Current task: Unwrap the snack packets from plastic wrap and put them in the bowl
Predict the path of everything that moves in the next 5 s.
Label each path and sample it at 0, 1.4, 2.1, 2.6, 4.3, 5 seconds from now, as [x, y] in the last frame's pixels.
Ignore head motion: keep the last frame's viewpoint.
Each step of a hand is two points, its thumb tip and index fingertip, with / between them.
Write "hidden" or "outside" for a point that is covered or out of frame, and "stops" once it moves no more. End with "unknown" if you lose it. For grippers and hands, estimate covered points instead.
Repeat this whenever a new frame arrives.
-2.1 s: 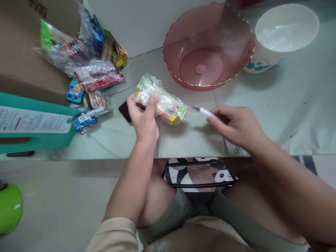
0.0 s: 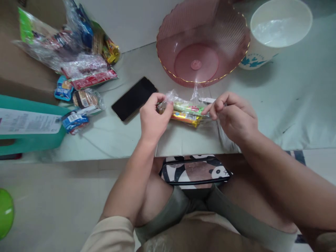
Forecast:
bunch of red, green and yellow snack sticks: [186, 113] [186, 122] [182, 132] [213, 110] [192, 64] [192, 64]
clear plastic wrap: [186, 106] [171, 124] [167, 124] [176, 123] [157, 155] [175, 131]
left hand: [173, 103]/[166, 102] [158, 98]/[157, 106] [155, 96]/[158, 106] [155, 98]/[152, 105] [146, 136]/[151, 139] [124, 90]/[128, 105]
right hand: [215, 112]/[219, 111] [190, 144]/[187, 148] [186, 133]/[172, 120] [193, 121]/[190, 115] [169, 138]/[169, 100] [216, 87]/[204, 103]

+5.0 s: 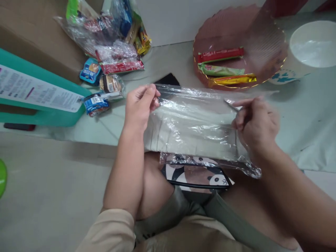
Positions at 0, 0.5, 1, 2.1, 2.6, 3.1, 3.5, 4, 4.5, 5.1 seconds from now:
clear plastic wrap: [198, 129] [204, 115] [211, 108] [216, 110] [205, 102] [201, 108] [191, 124] [203, 88] [214, 99] [208, 118]
left hand: [159, 80]/[157, 95] [135, 66]/[151, 86] [181, 92]/[177, 92] [156, 72]/[166, 98] [175, 105]/[168, 78] [159, 102]/[153, 67] [173, 116]/[192, 89] [184, 95]/[192, 85] [200, 109]/[201, 105] [193, 94]/[194, 113]
right hand: [253, 92]/[232, 106] [308, 89]/[258, 102] [240, 117]/[251, 100] [297, 90]/[279, 109] [242, 110]/[255, 92] [233, 118]/[249, 90] [215, 135]/[216, 106] [216, 117]/[222, 118] [224, 110]/[224, 106] [228, 115]/[227, 119]

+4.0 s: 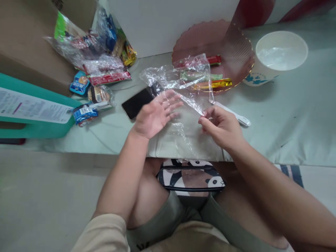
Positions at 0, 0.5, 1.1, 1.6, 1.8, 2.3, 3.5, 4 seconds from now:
clear plastic wrap: [181, 94] [195, 102] [190, 121] [185, 120] [184, 115] [188, 117] [191, 119] [197, 118]
left hand: [160, 103]/[172, 92] [182, 113]/[183, 110] [174, 101]/[178, 117] [176, 119]/[177, 109] [175, 112]/[171, 91] [183, 118]/[182, 114] [179, 114]/[184, 105] [194, 117]/[193, 111]
right hand: [198, 120]/[203, 121] [205, 113]/[205, 110] [210, 117]/[209, 122] [198, 118]/[207, 103] [199, 118]/[211, 98] [194, 120]/[198, 120] [192, 129]/[190, 125] [196, 118]/[195, 114]

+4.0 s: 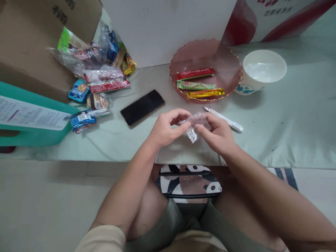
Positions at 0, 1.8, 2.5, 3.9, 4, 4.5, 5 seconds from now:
clear plastic wrap: [194, 126] [258, 78] stops
blue Oreo packets: [112, 48] [112, 48] hidden [132, 69] [133, 67] outside [179, 126]
clear plastic wrap: [107, 42] [107, 42] [98, 45] [131, 69] [131, 68] outside [177, 123]
left hand: [191, 124]/[190, 118] [146, 111]/[145, 109] [116, 101]/[110, 101] [129, 103]/[125, 103] [129, 103]/[125, 103] [134, 103]/[131, 102] [163, 124]/[169, 113]
right hand: [192, 125]/[192, 121] [182, 49]/[194, 44] [108, 62]/[99, 52] [133, 87]/[126, 63] [132, 86]/[126, 62] [146, 25]/[148, 2] unknown

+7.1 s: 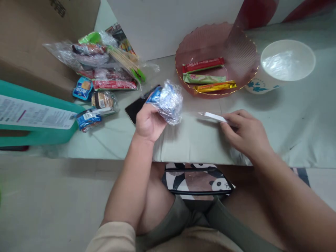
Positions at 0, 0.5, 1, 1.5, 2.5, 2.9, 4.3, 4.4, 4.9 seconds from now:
white utility knife: [218, 118] [236, 121] stops
blue Oreo packets: [165, 102] [180, 117] [180, 117] [180, 117] [193, 118] [198, 121] [206, 116] [205, 115] [209, 117]
clear plastic wrap: [169, 102] [181, 117] [181, 117] [181, 117] [193, 114] [194, 115] [194, 114] [193, 112] [195, 111]
left hand: [162, 104]/[165, 93] [161, 118]/[161, 100] [152, 117]/[139, 98] [161, 107]/[147, 88] [185, 115]/[184, 120] [181, 108]/[177, 114] [175, 103]/[168, 101] [177, 102]/[171, 98] [162, 100]/[158, 111]
right hand: [222, 123]/[218, 121] [214, 126]/[210, 121] [211, 128]/[208, 124] [207, 129]/[203, 127] [196, 131]/[199, 116] [203, 130]/[207, 106] [234, 115]/[234, 109] [223, 118]/[226, 104] [237, 119]/[229, 120]

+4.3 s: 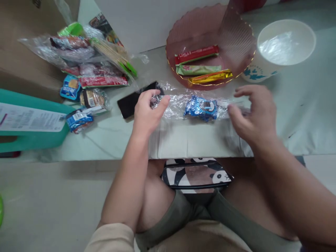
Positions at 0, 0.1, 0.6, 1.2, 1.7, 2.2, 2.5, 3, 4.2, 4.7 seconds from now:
blue Oreo packets: [202, 109] [201, 108] [204, 109] [195, 118] [195, 118] [190, 120] [194, 120] [196, 122] [239, 103] [310, 19]
clear plastic wrap: [189, 107] [187, 105] [188, 103] [187, 140] [182, 139] [176, 138] [180, 132] [183, 134] [183, 132] [180, 136]
left hand: [168, 97]/[161, 95] [171, 96]/[164, 92] [152, 94]/[149, 106] [157, 117]/[154, 109] [154, 99]/[155, 108] [165, 124]/[166, 98] [163, 120]/[164, 101] [162, 124]/[160, 118] [158, 98]/[154, 111] [159, 98]/[155, 112]
right hand: [230, 106]/[230, 100] [220, 110]/[222, 95] [233, 109]/[226, 111] [220, 127]/[215, 128] [191, 143]/[184, 141] [192, 127]/[187, 109] [199, 115]/[194, 91] [217, 112]/[211, 96] [239, 104]/[222, 88] [315, 31]/[314, 3]

